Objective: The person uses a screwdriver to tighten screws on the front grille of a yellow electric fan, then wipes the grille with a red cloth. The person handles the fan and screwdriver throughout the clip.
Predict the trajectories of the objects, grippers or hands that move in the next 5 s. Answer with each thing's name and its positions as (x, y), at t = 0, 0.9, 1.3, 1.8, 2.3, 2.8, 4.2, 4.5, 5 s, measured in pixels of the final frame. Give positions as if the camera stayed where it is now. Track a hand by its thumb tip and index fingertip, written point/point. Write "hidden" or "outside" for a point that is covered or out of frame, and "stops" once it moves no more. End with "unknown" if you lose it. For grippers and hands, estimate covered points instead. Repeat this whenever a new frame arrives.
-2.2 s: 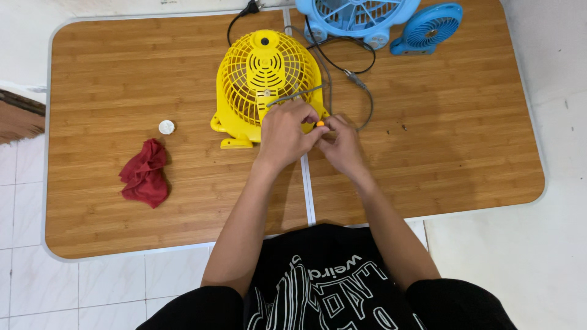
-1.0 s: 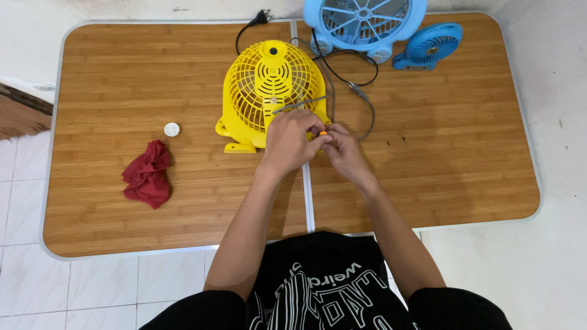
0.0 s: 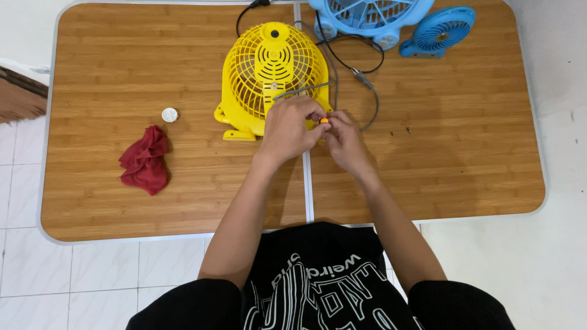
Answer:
orange and black screwdriver: (323, 121) (327, 123) (326, 121) (324, 121) (325, 121) (325, 120) (364, 105) (368, 111) (355, 95)
left hand: (326, 127)/(319, 119) (330, 128)/(321, 121) (332, 127)/(321, 120) (330, 127)/(320, 121) (329, 127)/(321, 120) (328, 125)/(321, 121) (367, 109)/(362, 99) (372, 113)/(367, 103) (359, 92)/(360, 85)
right hand: (323, 133)/(319, 124) (326, 134)/(322, 125) (325, 135)/(325, 126) (327, 134)/(321, 125) (324, 135)/(327, 129) (326, 133)/(320, 126) (390, 132)/(399, 125) (393, 127)/(398, 121) (385, 113)/(387, 110)

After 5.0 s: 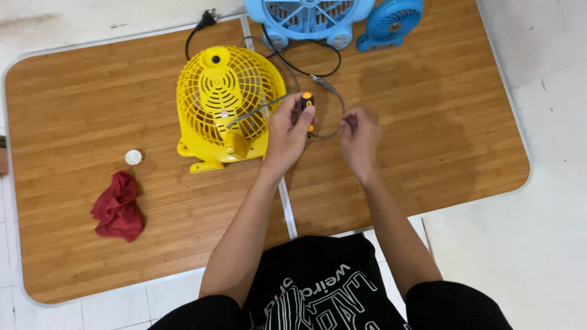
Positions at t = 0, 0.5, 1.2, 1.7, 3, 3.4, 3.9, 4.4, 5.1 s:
yellow electric fan: (229, 105) (234, 104) (226, 112) (203, 120) (207, 112) (201, 109) (200, 108) (197, 110) (194, 112)
orange and black screwdriver: (308, 112) (246, 110) (211, 141) (150, 145) (133, 108) (230, 86) (233, 88) (230, 88) (220, 119)
left hand: (311, 108)/(311, 100) (257, 110)/(245, 98) (228, 146)/(207, 141) (180, 149)/(151, 139) (141, 112)/(127, 97) (220, 92)/(226, 75) (225, 97)/(228, 75) (227, 97)/(220, 69) (235, 128)/(206, 97)
right hand: (345, 121)/(346, 118) (313, 100)/(316, 97) (263, 128)/(267, 91) (237, 126)/(244, 102) (262, 94)/(262, 84) (275, 82)/(268, 76) (272, 82)/(267, 79) (277, 104)/(278, 101) (257, 139)/(258, 126)

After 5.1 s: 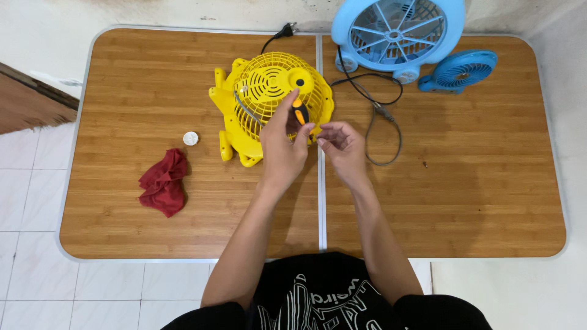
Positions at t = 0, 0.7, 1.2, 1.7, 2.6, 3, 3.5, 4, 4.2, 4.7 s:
orange and black screwdriver: (301, 114) (300, 118) (311, 108) (315, 114) (315, 116) stops
left hand: (311, 125)/(296, 91) (311, 125)/(296, 97) (315, 119)/(313, 91) (318, 122)/(319, 102) (319, 124)/(321, 106) (319, 125)/(321, 109) (315, 126)/(325, 106) (325, 120)/(318, 105) (325, 121)/(314, 113) (316, 123)/(320, 111)
right hand: (318, 140)/(322, 127) (317, 142)/(323, 128) (317, 132)/(319, 118) (313, 130)/(317, 123) (312, 131)/(318, 121) (320, 128)/(322, 122) stops

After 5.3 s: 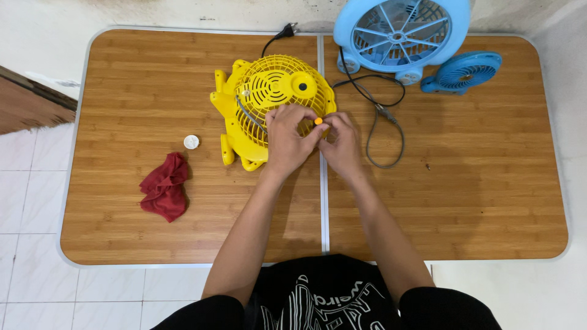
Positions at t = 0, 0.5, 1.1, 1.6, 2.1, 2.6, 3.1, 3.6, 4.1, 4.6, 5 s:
left hand: (325, 127)/(314, 121) (321, 129)/(327, 117) (325, 128)/(321, 117) (327, 132)/(321, 116) (322, 128)/(315, 121) (327, 133)/(322, 118) (324, 129)/(316, 121) (320, 132)/(326, 117) (326, 131)/(314, 124) (323, 129)/(317, 122) (325, 131)/(323, 119)

